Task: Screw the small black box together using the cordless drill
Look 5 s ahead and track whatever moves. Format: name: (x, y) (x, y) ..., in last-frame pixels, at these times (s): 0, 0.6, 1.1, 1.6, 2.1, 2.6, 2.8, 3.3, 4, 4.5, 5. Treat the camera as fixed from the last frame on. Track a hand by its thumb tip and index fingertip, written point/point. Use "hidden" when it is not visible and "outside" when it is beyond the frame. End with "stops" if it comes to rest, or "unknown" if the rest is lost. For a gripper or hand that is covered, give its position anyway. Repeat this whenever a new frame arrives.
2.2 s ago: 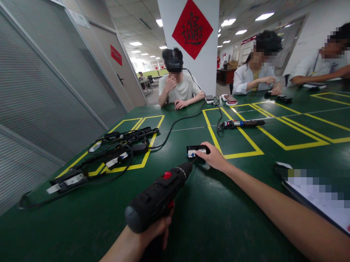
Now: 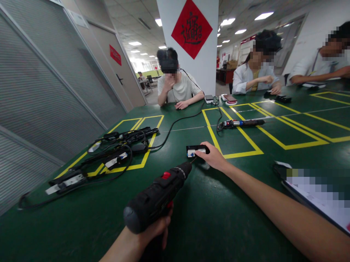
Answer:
left hand: (170, 220)/(173, 213) (170, 217)/(172, 209) (170, 216)/(173, 211) (170, 214)/(172, 209) (170, 220)/(173, 212) (170, 220)/(172, 214) (170, 218)/(172, 214) (170, 219)/(172, 210) (169, 214)/(173, 204) (169, 213)/(172, 209) (169, 214)/(174, 204)

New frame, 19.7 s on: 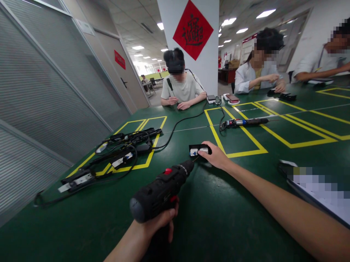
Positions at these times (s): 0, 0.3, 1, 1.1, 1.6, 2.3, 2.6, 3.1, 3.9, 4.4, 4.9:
left hand: (174, 207)/(179, 207) (174, 207)/(178, 208) (174, 206)/(176, 202) (173, 206)/(176, 202) (173, 206)/(176, 201) (173, 206)/(176, 202) (173, 206)/(177, 201) stops

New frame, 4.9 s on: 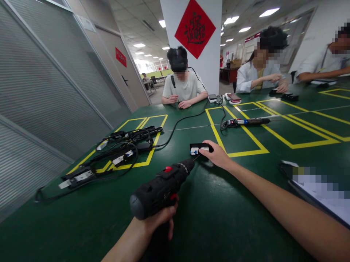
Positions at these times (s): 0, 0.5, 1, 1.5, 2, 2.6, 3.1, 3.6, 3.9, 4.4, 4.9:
left hand: (174, 205)/(178, 198) (174, 204)/(178, 201) (173, 205)/(177, 199) (173, 204)/(178, 198) (173, 205)/(178, 199) (173, 204)/(177, 200) (173, 204)/(178, 203) (173, 205)/(177, 206) (174, 205)/(178, 205) (173, 204)/(177, 200) (173, 204)/(176, 200)

